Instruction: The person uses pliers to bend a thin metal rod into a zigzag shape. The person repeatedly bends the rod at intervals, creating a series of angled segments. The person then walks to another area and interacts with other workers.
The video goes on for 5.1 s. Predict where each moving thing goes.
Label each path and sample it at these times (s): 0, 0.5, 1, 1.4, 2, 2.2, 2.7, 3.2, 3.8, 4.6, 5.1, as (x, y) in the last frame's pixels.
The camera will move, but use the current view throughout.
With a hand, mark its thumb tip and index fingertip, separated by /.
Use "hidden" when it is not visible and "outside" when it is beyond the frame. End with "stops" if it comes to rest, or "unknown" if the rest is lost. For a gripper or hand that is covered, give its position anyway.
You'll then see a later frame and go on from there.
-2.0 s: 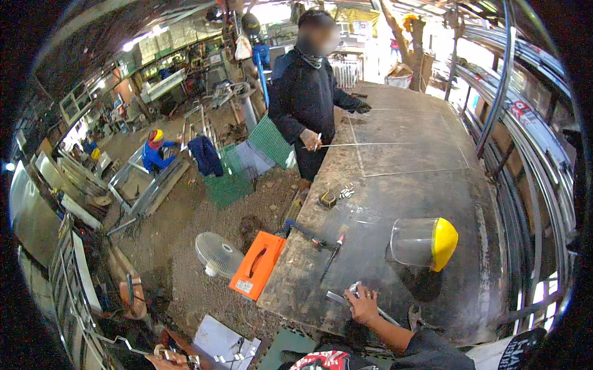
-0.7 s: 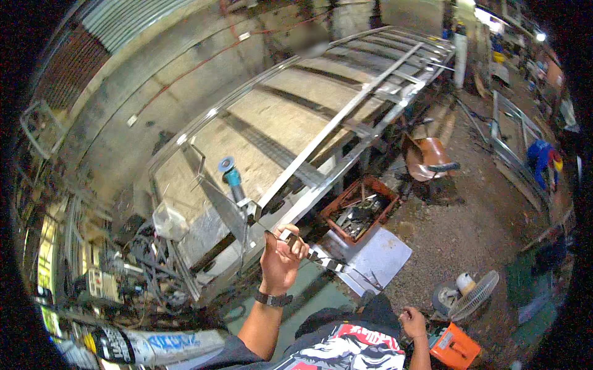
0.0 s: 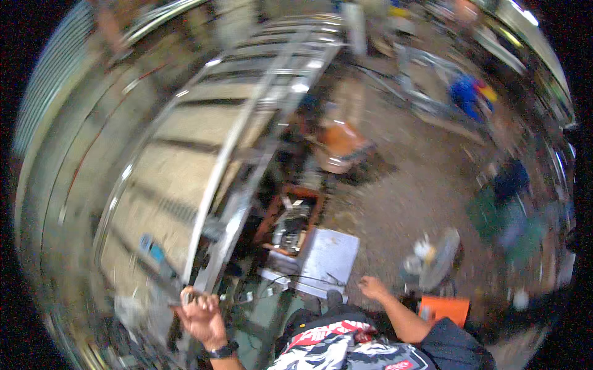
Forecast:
zigzag bent metal strip: (204, 298) (311, 247) (369, 279) (389, 319) (373, 347) (364, 342) (298, 313) (204, 313) (213, 334) (198, 287) (178, 193)
steel hammer: outside outside outside outside outside outside outside (295, 259) (182, 178) (189, 195) (189, 195)
locking pliers: hidden hidden hidden hidden hidden hidden hidden hidden (201, 155) (202, 154) (286, 145)
left hand: (167, 305)/(186, 291) (290, 210)/(309, 235) (372, 255)/(384, 266) (398, 304)/(406, 306) (385, 346)/(383, 334) (356, 335)/(368, 331) (314, 314)/(309, 315) (205, 308)/(211, 312) (207, 325)/(213, 326) (186, 301)/(194, 280) (158, 208)/(175, 183)
right hand: (355, 285)/(358, 278) (372, 349)/(375, 347) outside outside outside outside outside (314, 293)/(320, 284) (181, 180)/(184, 177) (196, 153)/(198, 155) (287, 131)/(259, 142)

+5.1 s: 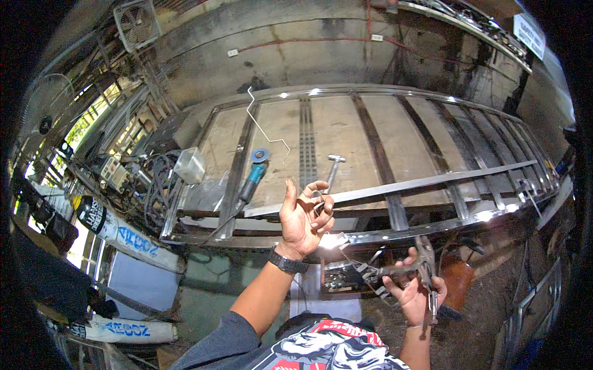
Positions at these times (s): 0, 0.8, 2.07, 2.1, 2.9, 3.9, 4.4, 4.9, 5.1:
zigzag bent metal strip: (315, 196) (463, 226) (446, 290) (446, 292) (451, 285) (443, 285) (440, 278) (436, 247) (431, 243)
locking pliers: (423, 273) (459, 270) (447, 303) (448, 305) (447, 299) (442, 297) (440, 291) stops
left hand: (286, 182)/(325, 186) (469, 219)/(468, 226) (449, 290)/(452, 278) (449, 291)/(452, 280) (463, 292)/(458, 270) (452, 291)/(456, 269) (445, 280)/(448, 267) (440, 260)/(436, 242) (433, 255)/(432, 237)
right hand: (438, 279)/(415, 251) (461, 302)/(453, 286) (442, 304)/(444, 298) (442, 305)/(445, 299) (440, 289)/(439, 284) (433, 287)/(432, 281) (435, 294)/(431, 282) (440, 285)/(432, 282) (444, 284)/(434, 285)

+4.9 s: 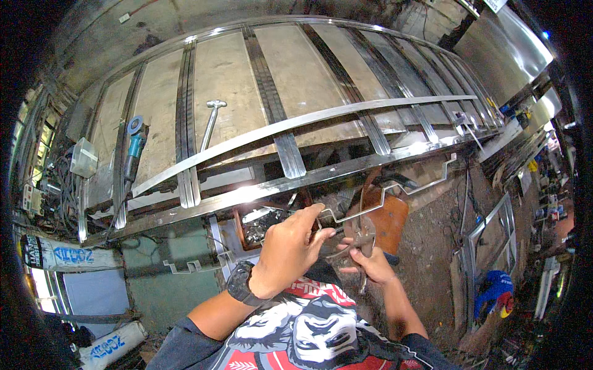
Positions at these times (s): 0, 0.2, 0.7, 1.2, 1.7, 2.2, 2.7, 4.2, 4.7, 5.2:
zigzag bent metal strip: (322, 214) (313, 209) (308, 212) (256, 181) (247, 170) (294, 198) (300, 220) (299, 250) (305, 242) (258, 190)
locking pliers: (361, 245) (360, 246) (368, 251) (363, 250) (355, 237) (348, 206) (358, 220) (352, 251) (342, 229) (355, 218)
left hand: (333, 232)/(322, 207) (319, 226)/(313, 201) (325, 227)/(317, 199) (235, 157)/(271, 174) (233, 151)/(268, 171) (299, 209)/(297, 188) (304, 234)/(297, 202) (300, 262)/(299, 237) (304, 244)/(309, 250) (252, 192)/(263, 216)
right hand: (353, 248)/(345, 240) (356, 248)/(345, 246) (363, 257)/(347, 241) (355, 256)/(346, 238) (340, 247)/(337, 231) (346, 217)/(336, 188) (347, 217)/(346, 178) (337, 272)/(336, 211) (343, 224)/(330, 186) (344, 224)/(332, 221)

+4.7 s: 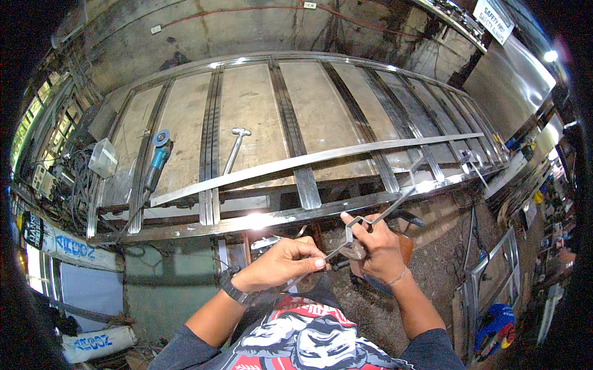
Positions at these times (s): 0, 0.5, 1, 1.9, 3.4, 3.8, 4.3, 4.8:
zigzag bent metal strip: (322, 262) (288, 213) (276, 191) (299, 235) (327, 307) (322, 281) (303, 251) (278, 221)
locking pliers: (355, 253) (367, 245) (350, 244) (330, 252) (352, 310) (350, 287) (343, 274) (359, 271)
left hand: (323, 262)/(326, 269) (283, 213)/(289, 236) (272, 184)/(280, 207) (299, 238)/(302, 224) (330, 315)/(336, 298) (333, 290)/(325, 281) (302, 255)/(305, 255) (270, 218)/(278, 236)
right hand: (356, 249)/(347, 215) (357, 249)/(346, 247) (331, 270)/(318, 242) (317, 277)/(317, 262) (332, 332)/(333, 323) (332, 302)/(329, 288) (328, 288)/(319, 280) (364, 294)/(327, 276)

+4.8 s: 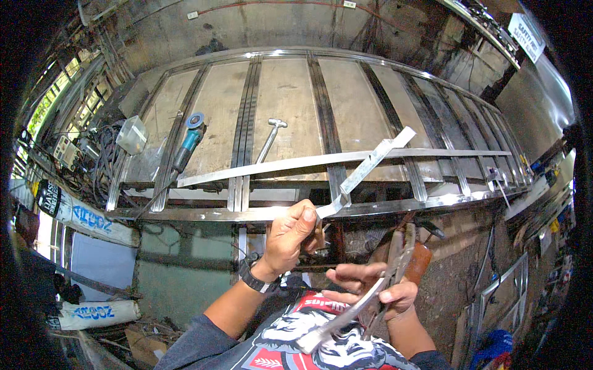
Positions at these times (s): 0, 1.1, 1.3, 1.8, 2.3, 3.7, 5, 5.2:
zigzag bent metal strip: (317, 215) (334, 245) (336, 246) (342, 253) (355, 287) (352, 278) (349, 275) (349, 280)
locking pliers: (389, 273) (356, 266) (355, 266) (361, 267) (374, 293) (365, 287) stops
left hand: (310, 211)/(314, 230) (336, 246)/(330, 252) (339, 247)/(332, 254) (343, 259)/(340, 251) (361, 296)/(370, 264) (353, 283)/(340, 278) (345, 279)/(340, 280) (346, 283)/(335, 283)
right hand: (391, 296)/(358, 275) (339, 287)/(334, 268) (336, 285)/(334, 266) (343, 285)/(341, 264) (349, 312)/(352, 298) (347, 303)/(344, 285) (350, 306)/(342, 294) (346, 306)/(342, 291)

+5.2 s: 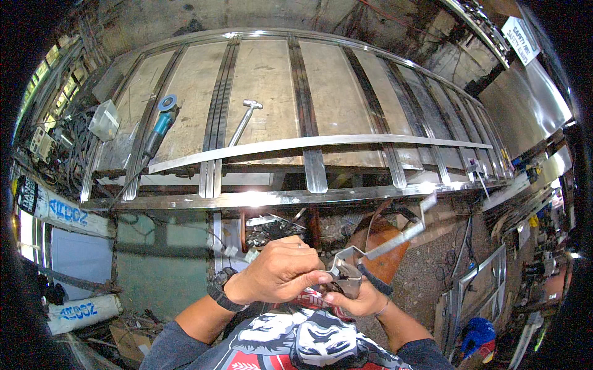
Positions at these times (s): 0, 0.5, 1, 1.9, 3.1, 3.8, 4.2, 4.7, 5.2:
left hand: (325, 277)/(313, 277) (325, 287)/(310, 286) (333, 289)/(313, 287) (326, 286)/(306, 285) (326, 284)/(304, 284) (324, 283)/(301, 284) (323, 281)/(304, 282) (322, 281)/(305, 282) (322, 285)/(299, 284)

